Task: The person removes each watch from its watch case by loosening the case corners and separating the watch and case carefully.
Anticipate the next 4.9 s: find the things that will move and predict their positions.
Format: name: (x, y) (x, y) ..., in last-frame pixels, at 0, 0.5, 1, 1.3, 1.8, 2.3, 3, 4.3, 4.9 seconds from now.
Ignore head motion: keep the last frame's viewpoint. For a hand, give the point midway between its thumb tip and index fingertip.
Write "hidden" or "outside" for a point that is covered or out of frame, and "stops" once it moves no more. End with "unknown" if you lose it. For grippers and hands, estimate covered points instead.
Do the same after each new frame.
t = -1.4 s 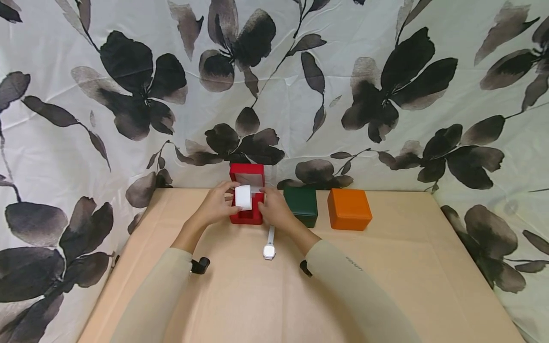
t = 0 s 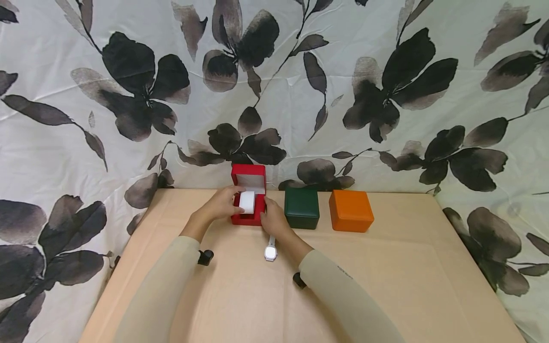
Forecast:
left hand: (251, 202) (253, 202) (255, 203) (254, 204) (255, 203) (255, 202) (258, 197) (286, 203) (295, 209)
right hand: (269, 204) (268, 204) (268, 204) (268, 204) (268, 203) (269, 201) (275, 188) (310, 192) (314, 198)

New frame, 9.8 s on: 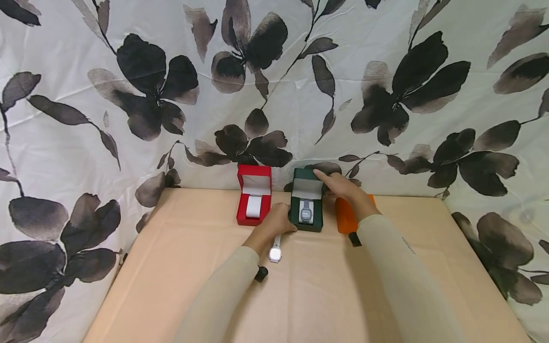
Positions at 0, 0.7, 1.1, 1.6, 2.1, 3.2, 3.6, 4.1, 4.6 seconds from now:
left hand: (301, 221) (303, 221) (303, 216) (301, 210) (302, 204) (311, 213) stops
right hand: (327, 176) (327, 179) (327, 183) (329, 195) (328, 203) (328, 213) stops

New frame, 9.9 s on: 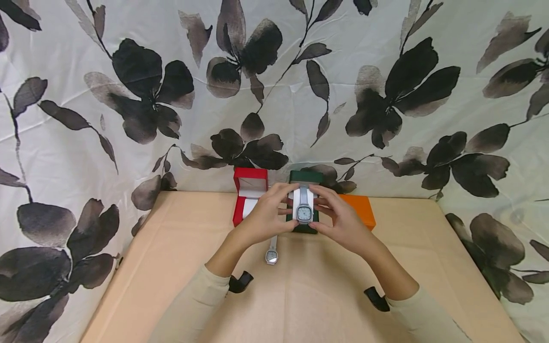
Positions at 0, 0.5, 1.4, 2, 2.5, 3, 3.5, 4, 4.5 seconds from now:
right hand: (316, 207) (316, 208) (311, 207) (304, 211) (302, 210) (300, 208) (303, 206) (307, 206) (307, 211)

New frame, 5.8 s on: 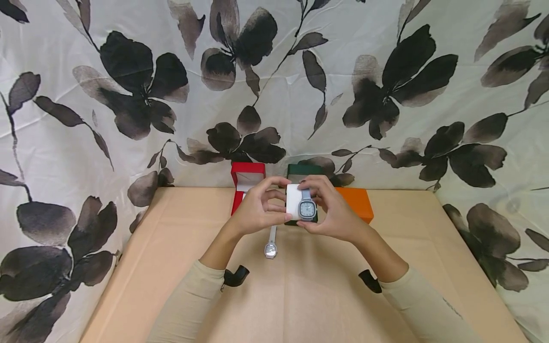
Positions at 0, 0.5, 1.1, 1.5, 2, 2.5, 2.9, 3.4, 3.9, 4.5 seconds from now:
white watch cushion: (295, 200) (292, 194) (287, 191) (285, 191) (284, 192) (283, 194) stops
blue square-faced watch: (307, 208) (309, 201) (310, 203) (308, 209) (303, 222) (298, 237) (295, 243) (294, 243) (294, 244) (295, 248)
left hand: (296, 200) (291, 194) (286, 190) (284, 190) (283, 192) (282, 194) stops
right hand: (306, 206) (309, 200) (309, 201) (308, 207) (305, 220) (300, 235) (296, 243) (294, 242) (294, 243) (294, 247)

